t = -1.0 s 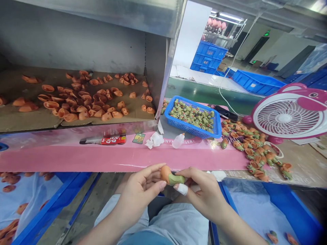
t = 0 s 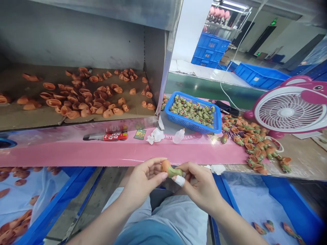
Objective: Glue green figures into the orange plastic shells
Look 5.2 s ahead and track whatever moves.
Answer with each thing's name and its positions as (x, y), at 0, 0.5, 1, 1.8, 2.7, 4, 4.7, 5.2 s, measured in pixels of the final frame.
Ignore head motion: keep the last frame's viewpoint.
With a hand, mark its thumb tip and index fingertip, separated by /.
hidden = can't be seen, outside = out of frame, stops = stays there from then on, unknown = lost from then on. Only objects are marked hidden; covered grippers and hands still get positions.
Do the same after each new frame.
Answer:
green figure in orange shell: (171, 169) (171, 171) (171, 171) (171, 174) (178, 173) (201, 145) (208, 136) (207, 137)
left hand: (169, 173)/(168, 161) (169, 173)/(169, 162) (168, 173)/(168, 164) (168, 179)/(170, 166) (169, 173)/(172, 166) (162, 159)/(159, 151) (143, 167)/(143, 158) (141, 169)/(141, 160)
right hand: (177, 177)/(176, 175) (176, 179)/(176, 177) (174, 180)/(175, 177) (176, 184)/(175, 178) (187, 165)/(188, 174) (204, 148)/(204, 148) (209, 137)/(210, 138) (207, 139)/(209, 138)

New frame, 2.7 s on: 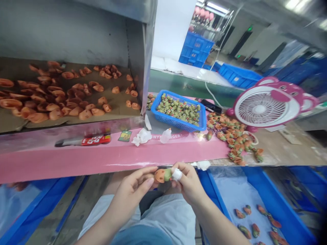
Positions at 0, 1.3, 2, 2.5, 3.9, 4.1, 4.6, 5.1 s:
green figure in orange shell: (163, 176) (188, 144) (194, 134) (193, 135) stops
left hand: (153, 176)/(157, 169) (148, 162)/(145, 154) (127, 172)/(128, 162) (125, 175)/(127, 164) (127, 176)/(129, 166) stops
right hand: (173, 166)/(174, 174) (191, 147)/(190, 147) (195, 135)/(196, 136) (194, 137)/(196, 136) (190, 137)/(192, 136) stops

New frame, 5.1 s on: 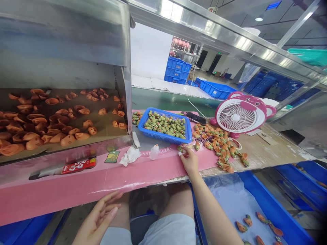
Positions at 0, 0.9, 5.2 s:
clear plastic glue bottle: (154, 152) (156, 153) (183, 184)
left hand: (115, 205)/(118, 193) (107, 203)/(112, 192) unknown
right hand: (180, 152)/(182, 149) (152, 161)/(160, 146) (185, 194)/(186, 182)

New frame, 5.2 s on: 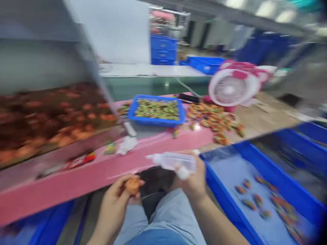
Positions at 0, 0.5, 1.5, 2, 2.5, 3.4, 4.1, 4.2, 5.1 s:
clear plastic glue bottle: (175, 162) (161, 200) (150, 203) (152, 202) (155, 198) (148, 202) (151, 199) stops
right hand: (171, 168)/(173, 158) (159, 213)/(162, 183) (146, 214)/(148, 189) (149, 209)/(151, 192) (151, 204)/(153, 189) (145, 209)/(146, 192) (146, 208)/(148, 187) (146, 207)/(148, 187) (148, 206)/(150, 190)

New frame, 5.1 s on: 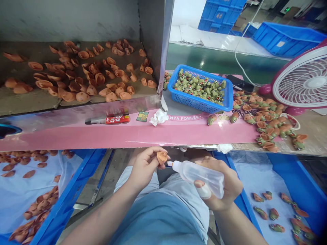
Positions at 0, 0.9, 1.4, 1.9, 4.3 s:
clear plastic glue bottle: (200, 177) (202, 172) (201, 173) (204, 166) (176, 115)
orange plastic shell: (162, 158) (164, 158) (163, 158) (160, 152) (148, 150)
left hand: (164, 156)/(166, 153) (166, 156)/(168, 154) (165, 156)/(167, 154) (163, 152)/(164, 149) (152, 146)/(156, 146)
right hand: (194, 181)/(200, 168) (195, 175)/(202, 163) (193, 176)/(200, 165) (200, 169)/(203, 156) (225, 107)/(231, 89)

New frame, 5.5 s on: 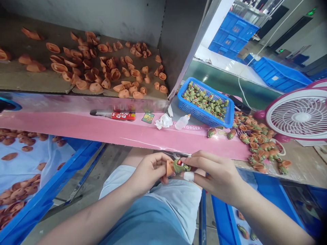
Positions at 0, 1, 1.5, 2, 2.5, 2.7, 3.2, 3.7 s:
orange plastic shell: (170, 168) (170, 168) (171, 168) (172, 167) (172, 167) (172, 168) (173, 171) (176, 181)
small green figure: (181, 165) (178, 166) (178, 166) (179, 165) (178, 167) (178, 168) (178, 174) (183, 187)
left hand: (174, 168)/(174, 166) (172, 167)/(174, 167) (173, 166)/(175, 166) (176, 165)/(177, 165) (174, 169)/(177, 169) (174, 169)/(177, 169) (174, 170)/(179, 172) (174, 179)/(186, 176)
right hand: (191, 170)/(182, 164) (185, 172)/(179, 166) (187, 171)/(180, 167) (189, 170)/(179, 166) (189, 173)/(179, 169) (188, 173)/(179, 169) (193, 193)/(179, 180) (190, 222)/(179, 207)

